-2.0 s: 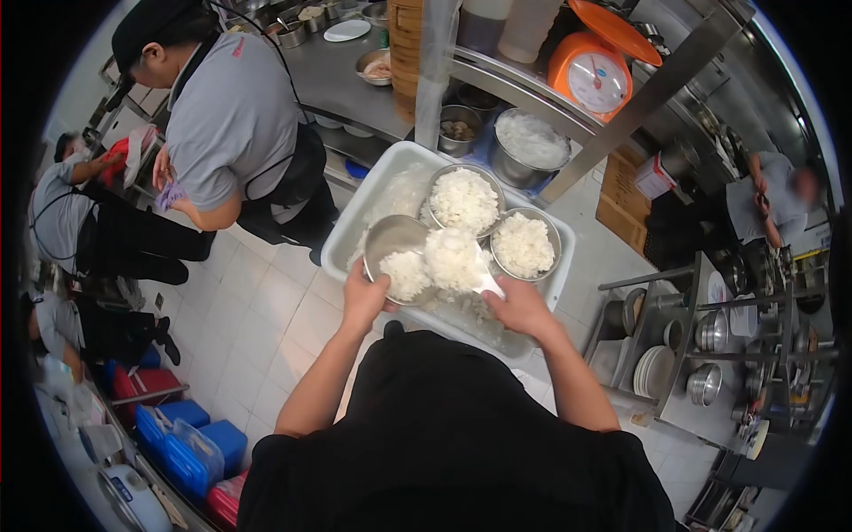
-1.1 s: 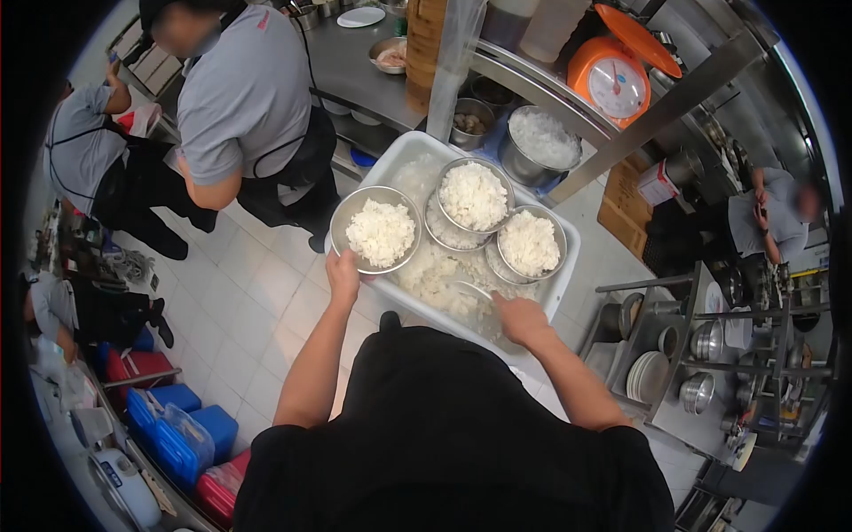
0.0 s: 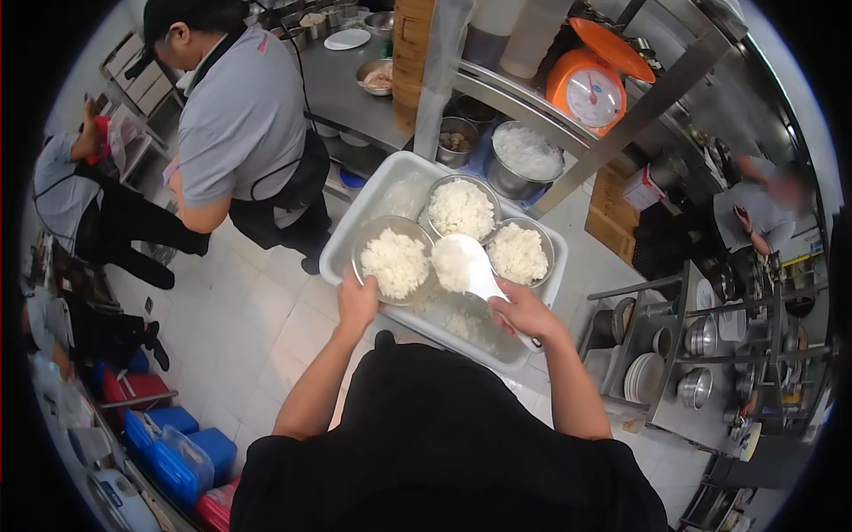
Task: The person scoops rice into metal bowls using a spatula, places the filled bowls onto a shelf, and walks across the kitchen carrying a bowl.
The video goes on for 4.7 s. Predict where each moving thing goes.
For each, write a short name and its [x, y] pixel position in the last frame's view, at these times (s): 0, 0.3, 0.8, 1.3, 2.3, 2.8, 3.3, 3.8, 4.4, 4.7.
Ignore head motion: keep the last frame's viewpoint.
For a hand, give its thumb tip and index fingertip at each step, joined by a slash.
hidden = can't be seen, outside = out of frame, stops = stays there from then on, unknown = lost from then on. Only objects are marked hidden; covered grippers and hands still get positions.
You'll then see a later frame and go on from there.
white plastic rice paddle: [477, 274] [483, 290] [496, 320] [517, 322] [500, 321] [463, 319] [477, 300] [477, 267] [477, 316] [502, 328]
metal rice bowl: [394, 261] [435, 272] [573, 37] [615, 38] [631, 36] [442, 179] [363, 263] [389, 253] [379, 249] [388, 247]
left hand: [368, 274]/[367, 262] [403, 280]/[407, 267] [547, 24]/[554, 41] [616, 20]/[608, 34] [617, 20]/[618, 29] [402, 207]/[407, 169] [338, 284]/[328, 253] [364, 272]/[361, 250] [355, 251]/[339, 252] [406, 257]/[394, 256]
right hand: [489, 304]/[481, 287] [493, 322]/[486, 276] [499, 360]/[503, 325] [510, 356]/[511, 328] [510, 352]/[506, 329] [491, 328]/[483, 318] [499, 313]/[490, 305] [487, 303]/[481, 266] [494, 340]/[496, 317] [581, 329]/[582, 319]

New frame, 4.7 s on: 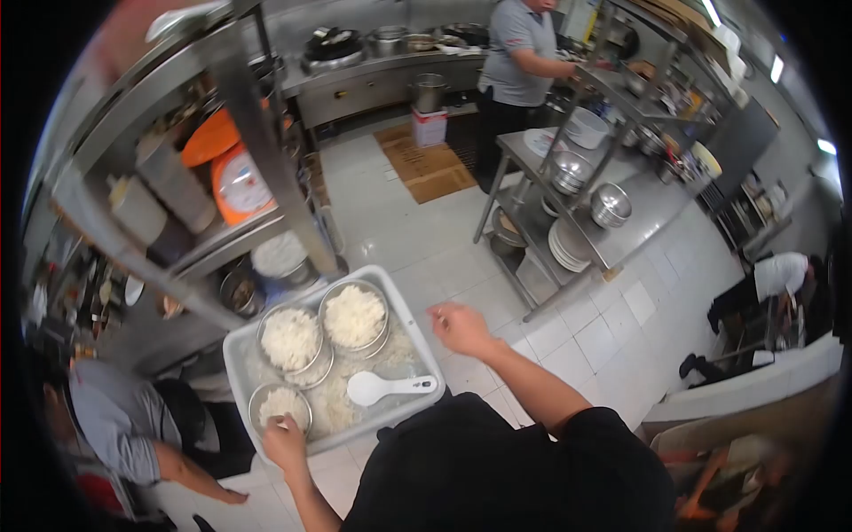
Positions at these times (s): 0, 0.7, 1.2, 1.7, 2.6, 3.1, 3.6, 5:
white plastic rice paddle: [383, 387] [405, 362] [405, 342] [441, 332] [366, 376] [339, 386] [351, 384] [377, 361]
metal rice bowl: [568, 170] [572, 166] [574, 154] [439, 230] [246, 431] [257, 425] stops
left hand: [286, 412]/[282, 418] [408, 352]/[403, 353] [414, 332]/[408, 333] [406, 294]/[411, 289] [261, 449]/[264, 441] [266, 448]/[263, 444] stops
right hand: [437, 320]/[431, 311] [562, 165]/[569, 158] [592, 138]/[586, 137] [474, 254]/[468, 246] [411, 379]/[395, 362] [372, 390]/[347, 378] [390, 386]/[360, 377] [404, 355]/[399, 348]

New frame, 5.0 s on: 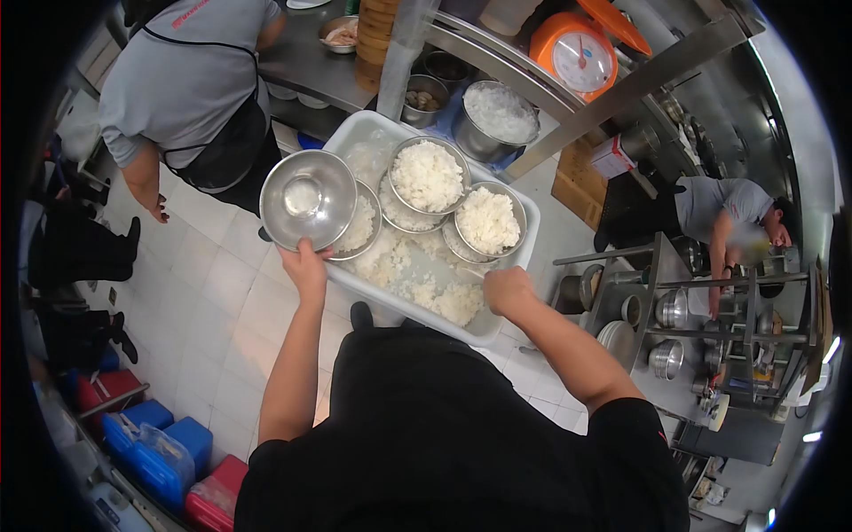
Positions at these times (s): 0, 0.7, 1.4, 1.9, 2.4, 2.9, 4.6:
white plastic rice paddle: [477, 274] [438, 289] [441, 286] [423, 240] [426, 254] [412, 272] [452, 293]
metal rice bowl: [309, 201] [310, 201] [329, 219] [403, 246] [316, 217] [316, 224] [325, 232]
left hand: [305, 234]/[292, 222] [303, 232]/[294, 225] [300, 235]/[286, 212] [371, 250]/[372, 247] [281, 239]/[288, 228] [284, 248]/[290, 240] [294, 258]/[298, 245]
right hand: [501, 294]/[498, 284] [444, 295]/[437, 291] [452, 295]/[439, 279] [468, 297]/[452, 254] [456, 286]/[445, 260] [443, 282]/[421, 272] [475, 300]/[478, 310]

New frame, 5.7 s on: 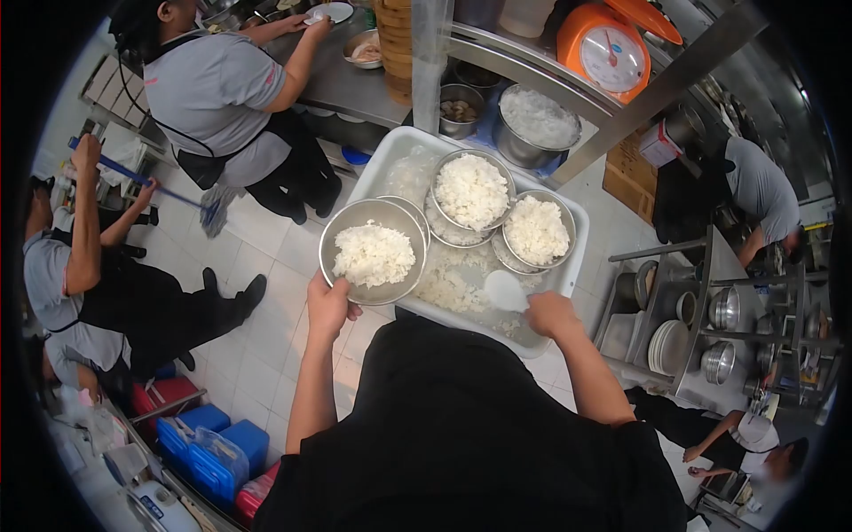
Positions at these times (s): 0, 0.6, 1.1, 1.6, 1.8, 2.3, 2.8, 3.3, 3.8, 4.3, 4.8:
white plastic rice paddle: [510, 295] [485, 303] [475, 264] [583, 260] [621, 271] [554, 325] [542, 323] [539, 318] [520, 317] [520, 308] [556, 364]
metal rice bowl: [373, 251] [357, 245] [444, 265] [477, 238] [543, 122] outside outside outside [503, 80] [391, 225] [488, 321]
left hand: [344, 278]/[348, 266] [331, 272]/[333, 258] [407, 277]/[412, 271] [425, 247]/[433, 236] [460, 131]/[471, 136] outside outside outside [421, 97]/[428, 72] [364, 239]/[356, 229] [541, 332]/[527, 335]
right hand: [531, 305]/[533, 300] [497, 311]/[490, 303] [505, 311]/[496, 278] [578, 326]/[580, 282] [594, 333]/[603, 295] [547, 363]/[549, 331] [542, 361]/[541, 331] [542, 355]/[539, 327] [531, 341]/[526, 320] [522, 328]/[521, 322] [544, 399]/[547, 398]

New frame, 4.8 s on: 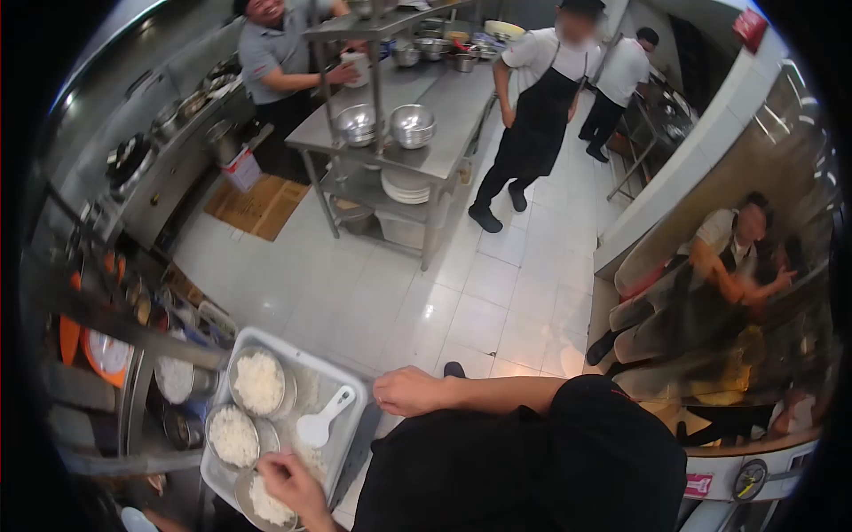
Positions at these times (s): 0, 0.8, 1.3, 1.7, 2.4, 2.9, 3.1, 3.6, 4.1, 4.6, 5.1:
left hand: [285, 447]/[289, 458] [496, 272]/[497, 267] [502, 171]/[501, 162] [543, 135]/[546, 131] [581, 106]/[584, 104] [586, 72]/[589, 70] [585, 80]/[589, 79] [517, 94]/[514, 94] [531, 100]/[528, 104] [527, 44]/[523, 45] [505, 39]/[502, 42]
right hand: [385, 401]/[386, 395] [580, 274]/[584, 284] [596, 199]/[593, 201] [549, 343]/[550, 354] [617, 172]/[619, 176] [581, 212]/[577, 213] [595, 182]/[592, 181] [604, 168]/[604, 167] [590, 100]/[590, 100] [577, 98]/[576, 101] [561, 87]/[561, 90]

